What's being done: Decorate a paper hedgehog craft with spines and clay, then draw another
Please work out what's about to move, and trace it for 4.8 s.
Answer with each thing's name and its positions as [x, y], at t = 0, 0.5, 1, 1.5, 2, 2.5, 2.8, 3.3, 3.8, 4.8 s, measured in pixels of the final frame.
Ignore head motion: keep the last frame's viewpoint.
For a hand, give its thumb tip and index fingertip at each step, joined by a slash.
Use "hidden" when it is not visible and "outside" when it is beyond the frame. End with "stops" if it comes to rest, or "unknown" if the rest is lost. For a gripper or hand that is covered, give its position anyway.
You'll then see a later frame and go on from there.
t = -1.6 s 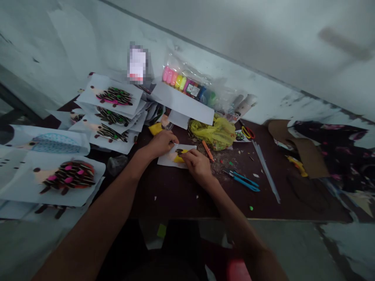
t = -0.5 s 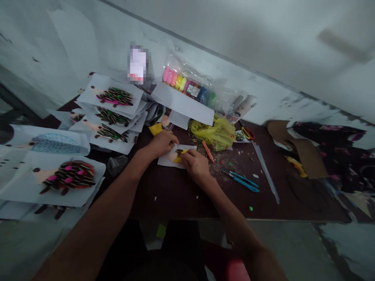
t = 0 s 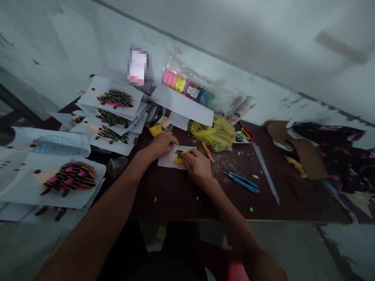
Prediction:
dark sunflower seed: hidden hidden hidden [189, 138] [189, 140] [185, 153] [180, 155] stops
right hand: [184, 157]/[180, 157] [196, 142]/[193, 143] [194, 138]/[192, 139] [193, 141]/[186, 137] [192, 142]/[185, 140] [188, 153]/[184, 154] [183, 155]/[178, 156] [181, 155]/[177, 157] [181, 157]/[176, 159] [196, 144]/[192, 144]

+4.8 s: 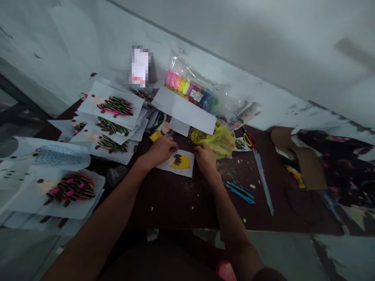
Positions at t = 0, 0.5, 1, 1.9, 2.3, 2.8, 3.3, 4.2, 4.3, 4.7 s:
dark sunflower seed: hidden hidden [193, 161] [186, 159] [181, 160] [181, 160] [190, 160] [185, 152] [182, 160] [177, 163]
left hand: [173, 148]/[177, 151] [173, 148]/[177, 151] [177, 145]/[182, 147] [175, 147]/[180, 148] [173, 149]/[179, 150] [173, 149]/[180, 150] [174, 149]/[180, 150] [177, 143]/[181, 140] [173, 145]/[179, 143] [171, 148]/[178, 148]
right hand: [196, 152]/[192, 150] [202, 149]/[195, 146] [196, 162]/[194, 160] [187, 160]/[184, 160] [184, 163]/[180, 161] [184, 163]/[178, 159] [193, 160]/[190, 160] [188, 154]/[181, 152] [184, 160]/[179, 160] [178, 164]/[174, 165]

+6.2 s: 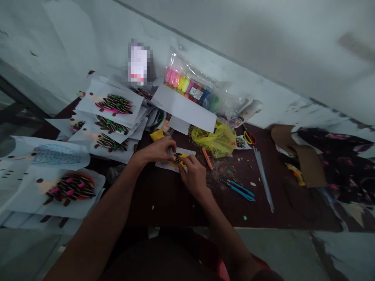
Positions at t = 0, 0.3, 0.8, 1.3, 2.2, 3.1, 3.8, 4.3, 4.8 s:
dark sunflower seed: hidden hidden [189, 140] [175, 161] [175, 161] [184, 158] [176, 155] stops
right hand: [180, 162]/[177, 159] [190, 142]/[189, 144] [189, 141]/[187, 141] [177, 163]/[174, 164] [175, 163]/[174, 165] [186, 158]/[183, 159] [175, 161]/[173, 162] stops

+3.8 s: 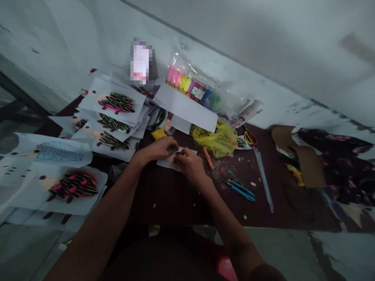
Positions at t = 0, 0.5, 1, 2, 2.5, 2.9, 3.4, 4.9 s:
dark sunflower seed: hidden hidden hidden hidden [193, 147] [186, 153] [186, 151] hidden
right hand: [176, 160]/[174, 162] [177, 160]/[174, 162] [178, 160]/[173, 163] [195, 143]/[191, 141] [195, 146]/[192, 146] [189, 153]/[184, 153] [189, 152]/[183, 152] [198, 144]/[195, 144]

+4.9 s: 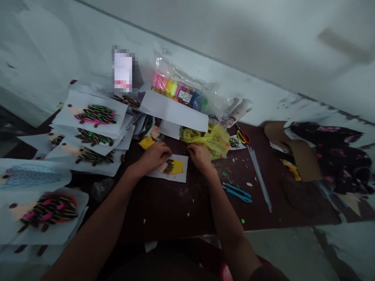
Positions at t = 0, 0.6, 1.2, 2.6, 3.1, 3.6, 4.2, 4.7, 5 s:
dark sunflower seed: hidden [186, 149] [179, 157] [173, 159] [173, 158] hidden hidden hidden hidden
dark sunflower seed: hidden hidden hidden hidden hidden hidden [182, 144] [179, 159] [178, 159]
left hand: [167, 153]/[171, 156] [167, 153]/[171, 156] [168, 153]/[171, 156] [162, 155]/[173, 158] [160, 156]/[173, 159] [163, 155]/[173, 157] stops
right hand: [189, 148]/[186, 148] [189, 149]/[183, 146] [181, 157]/[178, 158] [176, 158]/[172, 159] [177, 158]/[173, 159] [186, 148]/[183, 147] [187, 147]/[181, 146] [181, 160]/[177, 159] [182, 160]/[178, 160]

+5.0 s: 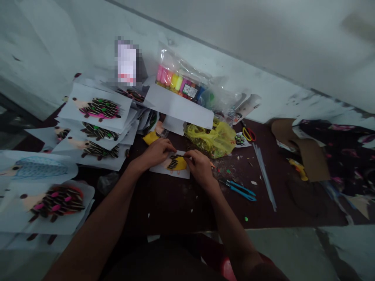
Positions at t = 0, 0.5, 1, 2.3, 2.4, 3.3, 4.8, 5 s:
right hand: [186, 157]/[182, 157] [182, 157]/[178, 158] [181, 157]/[178, 158] [191, 146]/[188, 146] [192, 146]/[189, 145] [182, 160]/[178, 160] [188, 148]/[187, 147] [190, 147]/[188, 147]

